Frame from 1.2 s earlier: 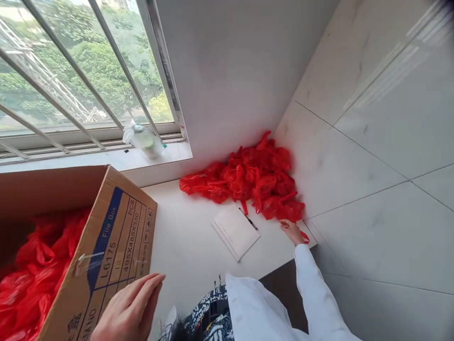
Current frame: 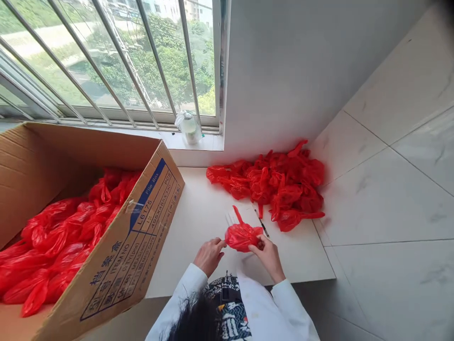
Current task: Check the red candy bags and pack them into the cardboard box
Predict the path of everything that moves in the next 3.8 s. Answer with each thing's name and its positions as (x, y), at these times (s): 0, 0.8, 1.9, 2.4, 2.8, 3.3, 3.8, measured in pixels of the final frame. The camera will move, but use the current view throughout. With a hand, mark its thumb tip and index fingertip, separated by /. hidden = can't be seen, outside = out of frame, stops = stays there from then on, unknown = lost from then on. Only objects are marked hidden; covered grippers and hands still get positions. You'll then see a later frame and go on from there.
red candy bag: (242, 236) (207, 233) (198, 233) (202, 229) (198, 230) (200, 226) (200, 226)
left hand: (221, 252)/(227, 249) (208, 246)/(211, 235) (189, 230)/(193, 228) (190, 239)/(198, 227) (188, 224)/(191, 224) (187, 232)/(193, 225) (171, 252)/(183, 249)
right hand: (251, 244)/(254, 243) (218, 244)/(215, 242) (208, 225)/(207, 226) (208, 233)/(206, 226) (211, 220)/(207, 220) (212, 222)/(209, 218) (227, 215)/(228, 208)

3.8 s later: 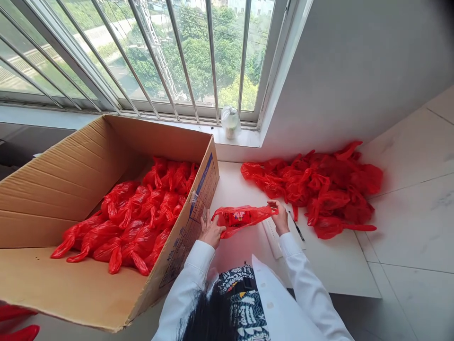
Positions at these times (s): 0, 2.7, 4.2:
left hand: (216, 236)/(226, 236) (228, 244)/(232, 238) (245, 214)/(246, 214)

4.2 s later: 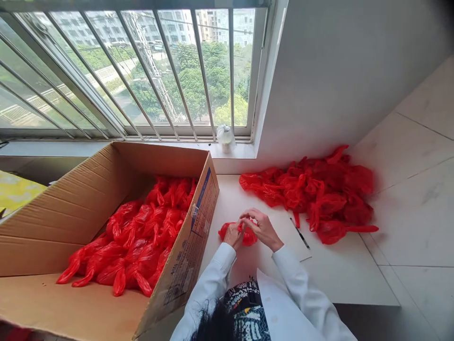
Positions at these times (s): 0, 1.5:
left hand: (246, 224)/(247, 224) (235, 252)/(235, 254)
right hand: (245, 221)/(241, 220) (260, 222)/(257, 223)

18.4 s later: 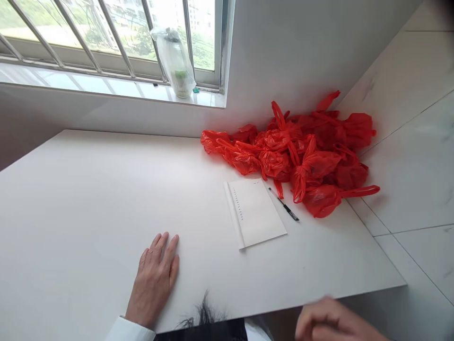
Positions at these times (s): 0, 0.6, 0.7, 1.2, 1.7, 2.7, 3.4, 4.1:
black and clear pen: (284, 205) (293, 220) (285, 236) (298, 197) (267, 220) (267, 221) (275, 210) (250, 217)
black pen cap: hidden hidden hidden (234, 222) (232, 210) (231, 209) (231, 212) (229, 218)
left hand: (176, 257)/(179, 236) (239, 252)/(243, 245) (254, 255)/(255, 242) (235, 223)/(232, 233) (233, 211)/(237, 209) (233, 209)/(237, 207) (233, 211)/(237, 205) (230, 218)/(232, 218)
right hand: (316, 313)/(306, 312) (287, 228)/(287, 231) (274, 238)/(273, 239) (286, 195)/(285, 198) (249, 216)/(251, 217) (250, 220)/(253, 226) (258, 211)/(260, 213) (241, 207)/(229, 205)

